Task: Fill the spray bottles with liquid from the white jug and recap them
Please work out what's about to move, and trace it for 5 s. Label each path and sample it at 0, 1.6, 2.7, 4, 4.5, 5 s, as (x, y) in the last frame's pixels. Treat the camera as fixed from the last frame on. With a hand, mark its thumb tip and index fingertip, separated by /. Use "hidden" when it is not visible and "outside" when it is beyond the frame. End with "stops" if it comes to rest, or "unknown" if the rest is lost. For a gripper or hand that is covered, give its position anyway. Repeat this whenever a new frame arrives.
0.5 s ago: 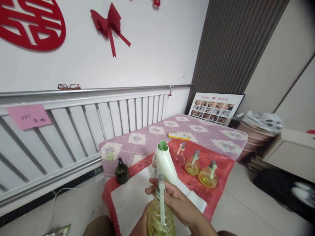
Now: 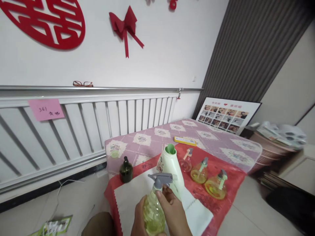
ribbed yellow-green bottle: (154, 214) (145, 210) (126, 206) (132, 189) (127, 190) (121, 191)
grey and green spray head: (161, 180) (155, 185) (230, 206) (189, 210) (193, 213) hidden
white jug with green spout: (171, 172) (171, 172) (171, 172) (171, 172) (171, 172) (170, 179)
left hand: (158, 232)/(146, 196) (145, 232)/(135, 197) (130, 217)/(117, 199) (139, 197)/(124, 182) unknown
right hand: (156, 189)/(155, 186) (148, 191)/(150, 187) (217, 197)/(221, 194) (196, 208)/(183, 202) (190, 204)/(184, 202) (171, 184)/(170, 180)

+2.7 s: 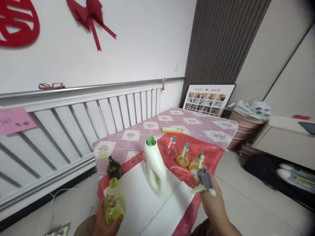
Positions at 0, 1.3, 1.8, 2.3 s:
ribbed yellow-green bottle: (114, 202) (116, 185) (110, 187) (103, 190)
grey and green spray head: (204, 181) (174, 192) (177, 194) hidden
left hand: (119, 211)/(106, 197) (121, 192)/(109, 180) unknown
right hand: (194, 176)/(198, 172) (180, 189)/(169, 186) (174, 186)/(169, 185) (155, 173)/(155, 169)

